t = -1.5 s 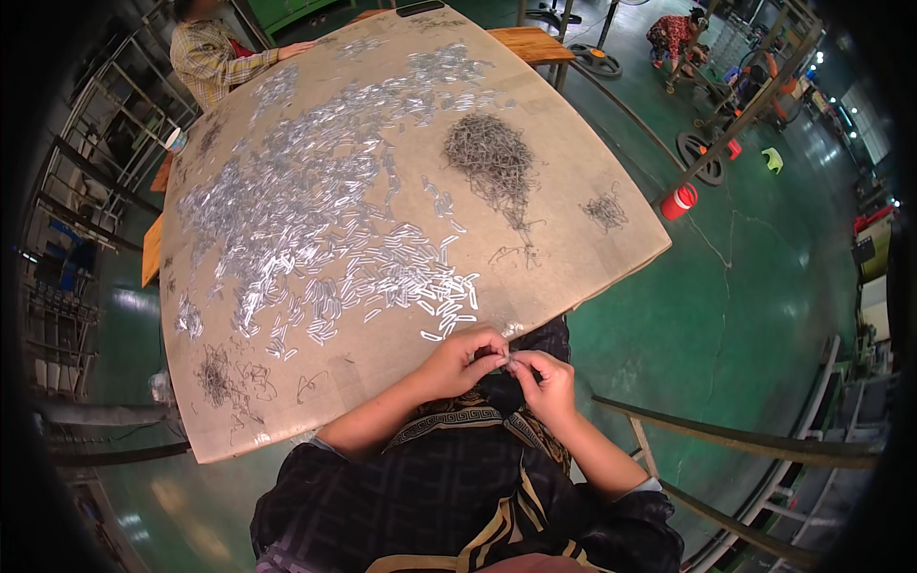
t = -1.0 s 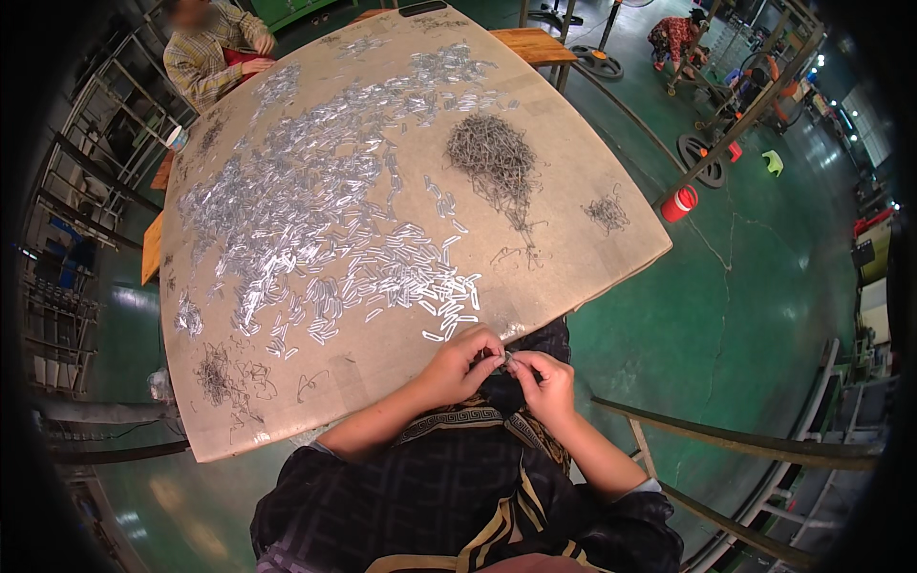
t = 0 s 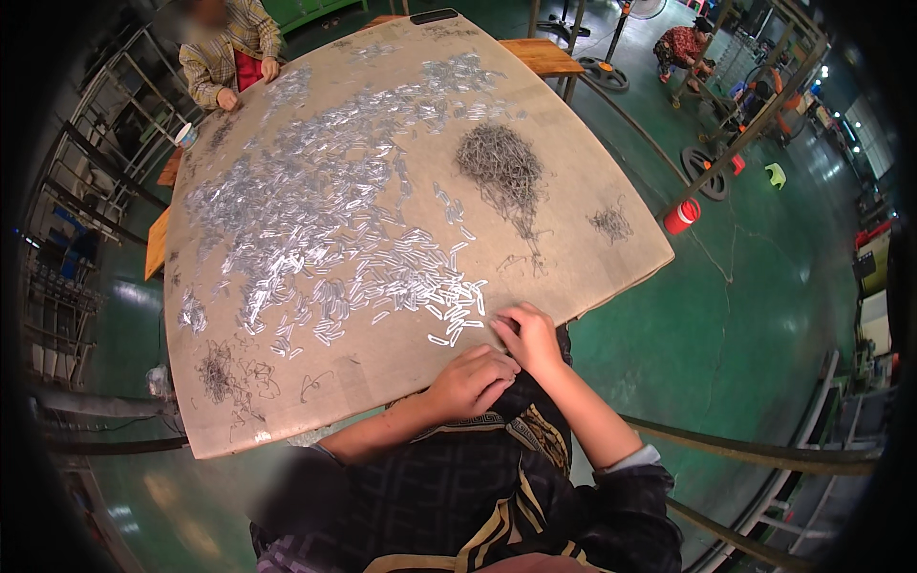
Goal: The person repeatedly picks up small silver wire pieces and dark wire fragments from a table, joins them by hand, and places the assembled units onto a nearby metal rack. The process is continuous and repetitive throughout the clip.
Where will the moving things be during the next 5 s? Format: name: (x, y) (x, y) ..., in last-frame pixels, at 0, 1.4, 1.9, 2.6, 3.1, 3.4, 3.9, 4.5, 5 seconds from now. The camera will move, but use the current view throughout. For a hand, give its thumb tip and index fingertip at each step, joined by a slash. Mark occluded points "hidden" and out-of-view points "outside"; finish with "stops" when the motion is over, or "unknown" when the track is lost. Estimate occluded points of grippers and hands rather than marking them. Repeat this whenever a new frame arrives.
chain of silver loops and dark hooks: hidden (519, 365) (519, 369) (507, 376) (502, 378) (498, 379) (498, 378) (508, 369) (504, 369)
left hand: (507, 381)/(509, 377) (511, 374)/(509, 367) (511, 296)/(520, 275) (496, 272)/(507, 264) (529, 251)/(541, 234) (519, 292)/(526, 287) (534, 291)/(529, 286) (508, 354)/(506, 351) (499, 367)/(496, 364)
right hand: (496, 325)/(501, 319) (529, 363)/(531, 358) (528, 368)/(530, 363) (511, 378)/(514, 372) (507, 382)/(509, 376) (507, 381)/(508, 376) (507, 380)/(509, 374) (513, 373)/(518, 367) (510, 373)/(513, 367)

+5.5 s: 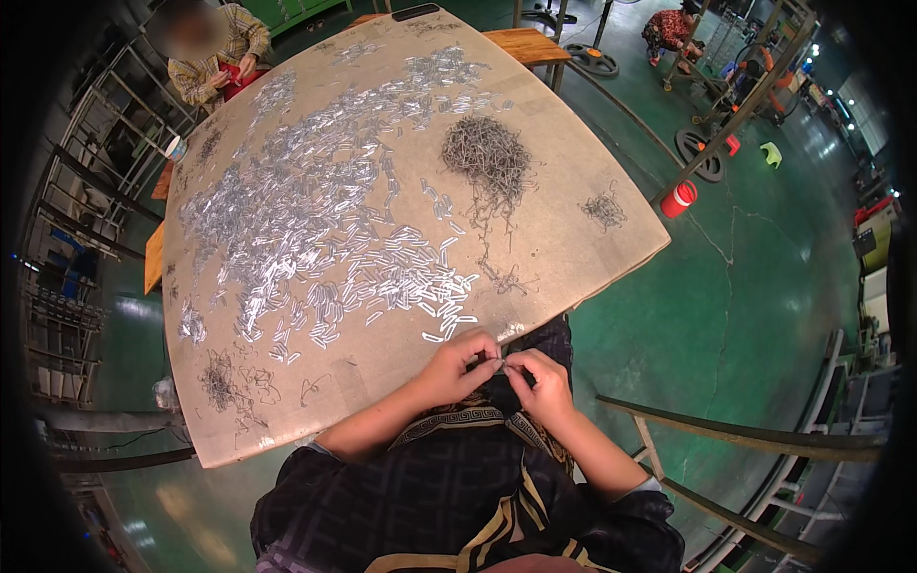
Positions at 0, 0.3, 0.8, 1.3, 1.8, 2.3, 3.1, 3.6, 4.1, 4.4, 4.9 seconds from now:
chain of silver loops and dark hooks: (503, 365) (506, 368) (510, 363) (515, 358) (519, 353) (519, 353) (516, 350) (511, 350) (527, 341) (530, 343) hidden
silver wire loop: hidden hidden (468, 314) (502, 316) (524, 344) (522, 349) (519, 344) (513, 346) hidden hidden hidden
left hand: (495, 365)/(494, 361) (498, 370)/(496, 366) (494, 383)/(499, 377) (498, 373)/(500, 366) (509, 365)/(511, 359) (495, 298)/(492, 295) (482, 289)/(485, 281) (506, 346)/(505, 343) (522, 341)/(523, 336) (518, 349)/(519, 345) (509, 398)/(509, 393)
right hand: (506, 370)/(509, 363) (510, 372)/(511, 366) (472, 323)/(468, 314) (500, 321)/(502, 311) (523, 345)/(524, 339) (526, 350)/(529, 346) (520, 351)/(524, 343) (515, 353)/(520, 346) (526, 345)/(534, 337) (545, 343)/(539, 333) (459, 338)/(451, 331)

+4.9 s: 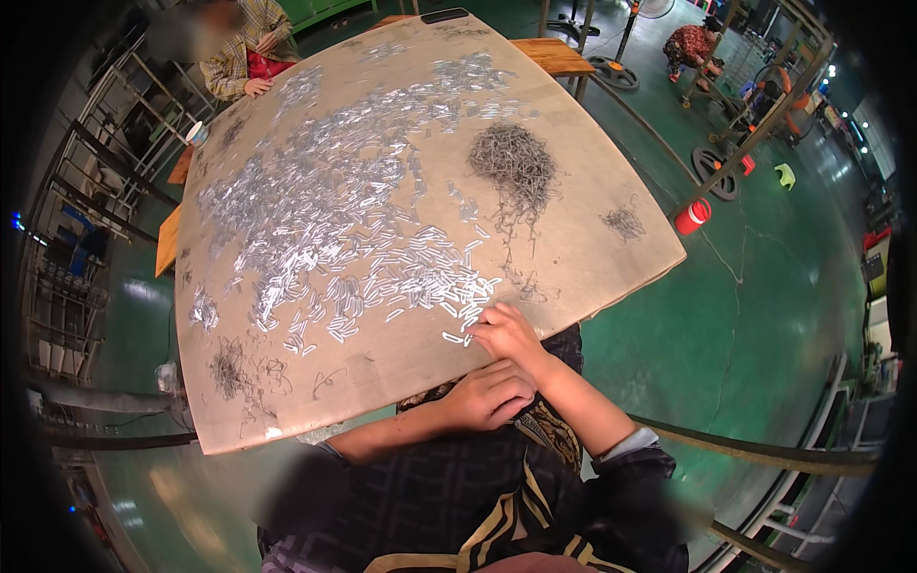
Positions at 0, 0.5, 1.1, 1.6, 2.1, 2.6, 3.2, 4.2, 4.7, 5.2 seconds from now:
silver wire loop: (470, 331) (514, 322) (546, 348) (549, 346) (545, 344) hidden hidden hidden hidden hidden
silver wire loop: hidden hidden hidden hidden hidden hidden hidden (535, 330) (538, 346) (545, 349)
left hand: (526, 400)/(527, 395) (530, 390)/(532, 386) (535, 367)/(532, 361) (519, 308)/(519, 305) (533, 334)/(534, 331) (529, 344)/(526, 341) (521, 357)/(522, 353) (525, 364)/(524, 358) (527, 364)/(526, 358) (530, 298)/(532, 292)
right hand: (477, 339)/(470, 332) (518, 332)/(516, 323) (546, 352)/(549, 347) (552, 349)/(556, 347) (548, 348)/(552, 343) (538, 352)/(541, 347) (542, 343)/(542, 340) (537, 335)/(536, 334) (541, 352)/(545, 347) (547, 357)/(551, 351)

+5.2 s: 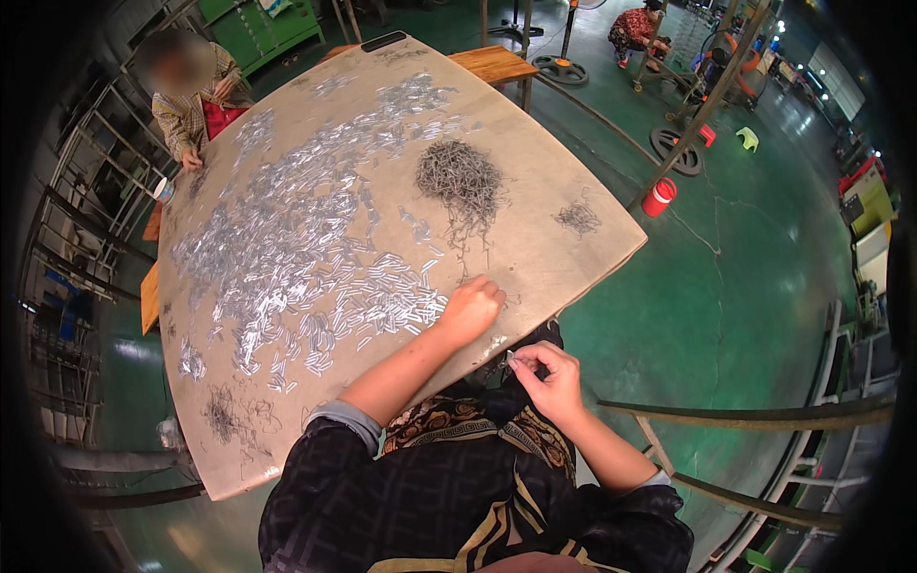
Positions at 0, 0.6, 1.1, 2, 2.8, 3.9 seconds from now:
chain of silver loops and dark hooks: (509, 361) (506, 360) (505, 354) (505, 358) (529, 349) (788, 411)
left hand: (493, 307)/(495, 301) (499, 300)/(498, 295) (489, 339)/(490, 336) (498, 358)/(495, 350) (507, 350)/(509, 335) (518, 338)/(515, 334)
right hand: (513, 363)/(516, 357) (512, 361)/(515, 355) (510, 356)/(513, 351) (506, 362)/(510, 352) (531, 352)/(537, 347) (877, 386)/(874, 380)

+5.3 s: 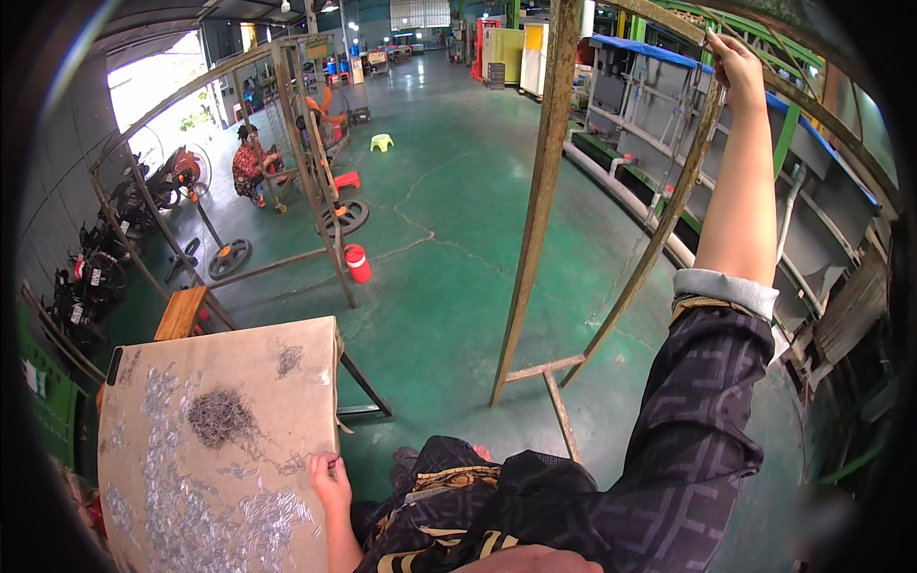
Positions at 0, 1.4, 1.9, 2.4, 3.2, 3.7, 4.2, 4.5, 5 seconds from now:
left hand: (338, 462)/(336, 462) (341, 465)/(337, 463) (341, 467)/(338, 464) (340, 466)/(337, 464) (347, 463)/(343, 461) (354, 463)/(347, 462) (337, 507)/(330, 509) (321, 515)/(316, 517) (322, 521)/(315, 522)
right hand: (706, 27)/(705, 33) (653, 329)/(648, 335) (582, 346)/(588, 341) (592, 333)/(598, 338) (535, 355)/(541, 356) (361, 461)/(361, 454) (346, 503)/(344, 499) (337, 502)/(327, 493) (302, 481)/(298, 481)

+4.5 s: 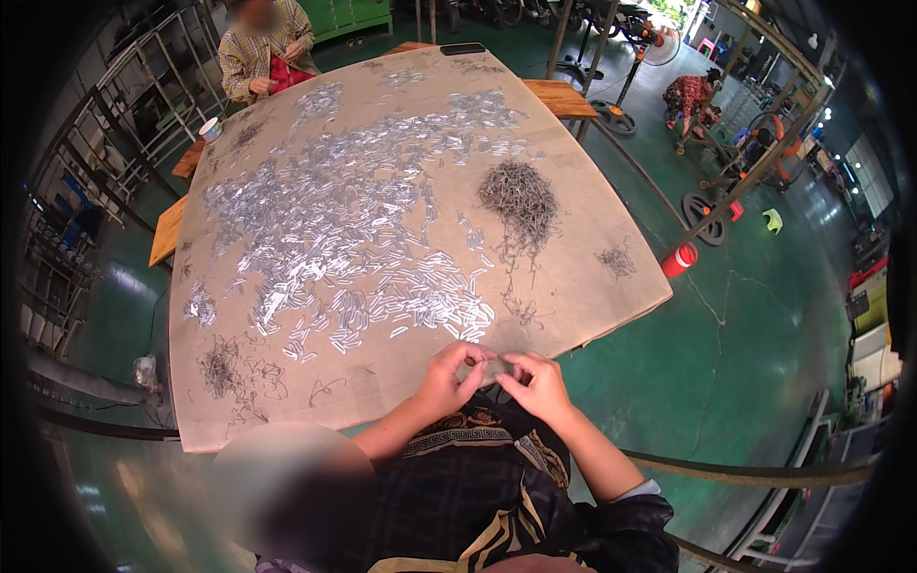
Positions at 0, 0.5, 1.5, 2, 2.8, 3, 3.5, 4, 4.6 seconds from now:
silver wire loop: hidden (489, 314) (538, 372) (538, 376) (521, 383) (521, 383) (519, 385) (519, 377) hidden
dark wire hook: hidden hidden hidden hidden hidden (522, 313) (515, 376) (518, 378) hidden
left hand: (483, 366)/(480, 362) (475, 367)/(472, 363) (525, 384)/(523, 378) (523, 323)/(521, 318) (509, 324)/(508, 321) (511, 322)/(510, 319) (513, 384)/(513, 380) (512, 401)/(512, 395) (513, 406)/(514, 401)
right hand: (501, 374)/(506, 359) (497, 316)/(494, 311) (542, 376)/(542, 369) (541, 382)/(544, 375) (524, 390)/(526, 382) (525, 389)/(526, 381) (523, 389)/(523, 382) (523, 376)/(522, 369) (491, 339)/(490, 336)

